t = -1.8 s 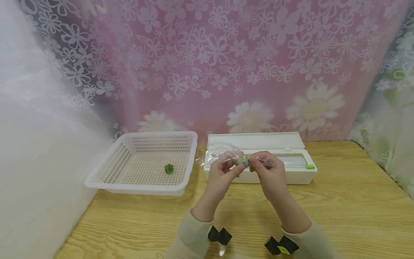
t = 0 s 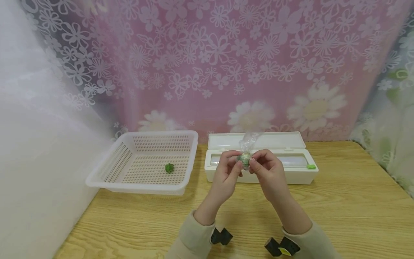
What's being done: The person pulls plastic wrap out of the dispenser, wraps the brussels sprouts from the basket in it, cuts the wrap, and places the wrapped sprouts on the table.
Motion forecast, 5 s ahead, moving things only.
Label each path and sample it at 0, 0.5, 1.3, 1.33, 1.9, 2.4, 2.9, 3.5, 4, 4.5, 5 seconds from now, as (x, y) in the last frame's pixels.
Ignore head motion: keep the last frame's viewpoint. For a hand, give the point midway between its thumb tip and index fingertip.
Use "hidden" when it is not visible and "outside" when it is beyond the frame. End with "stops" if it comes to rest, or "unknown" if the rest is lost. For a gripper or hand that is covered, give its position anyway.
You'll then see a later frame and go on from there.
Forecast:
piece of clear plastic wrap: (247, 151) (250, 151) (250, 155) (250, 154) (254, 153) (257, 158) (257, 158) (262, 163) (261, 167) (257, 170) (256, 171)

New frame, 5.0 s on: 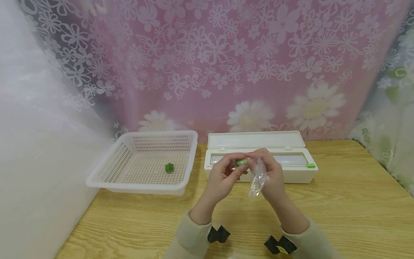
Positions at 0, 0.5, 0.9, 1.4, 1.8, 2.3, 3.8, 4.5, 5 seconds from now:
piece of clear plastic wrap: (255, 170) (260, 170) (256, 172) (256, 171) (255, 168) (252, 165) (246, 161) (243, 160) (240, 162)

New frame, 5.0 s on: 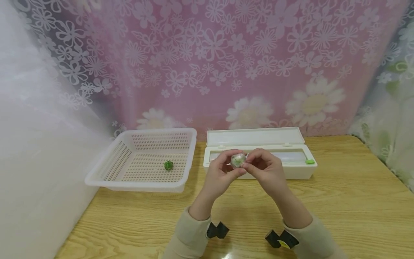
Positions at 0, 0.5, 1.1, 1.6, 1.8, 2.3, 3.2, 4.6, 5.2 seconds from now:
left hand: (247, 161) (243, 158) (240, 158) (242, 158) (243, 155) (245, 156) (241, 153) (242, 158) (241, 159)
right hand: (249, 164) (248, 161) (246, 156) (246, 159) (247, 158) (245, 160) (236, 161) (247, 159) (245, 160)

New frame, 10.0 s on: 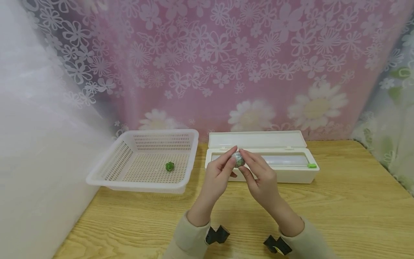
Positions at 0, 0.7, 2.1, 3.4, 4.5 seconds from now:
left hand: (241, 153) (243, 153) (245, 159) (243, 158) (244, 165)

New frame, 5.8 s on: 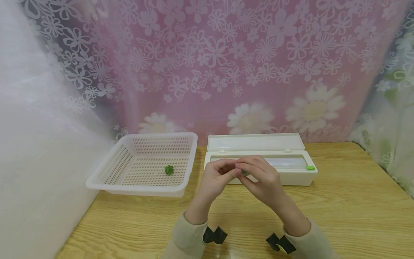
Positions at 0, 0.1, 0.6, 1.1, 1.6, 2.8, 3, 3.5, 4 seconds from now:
green brussels sprout: (243, 170) (243, 171) (239, 160) (239, 163) (240, 161) (239, 164) (238, 160) (239, 162) (240, 164)
piece of clear plastic wrap: (243, 170) (243, 171) (239, 160) (239, 163) (240, 161) (239, 164) (238, 160) (239, 162) (240, 164)
right hand: (240, 170) (240, 170) (244, 163) (246, 165) (248, 162) (246, 165) (246, 163) (246, 164) (247, 166)

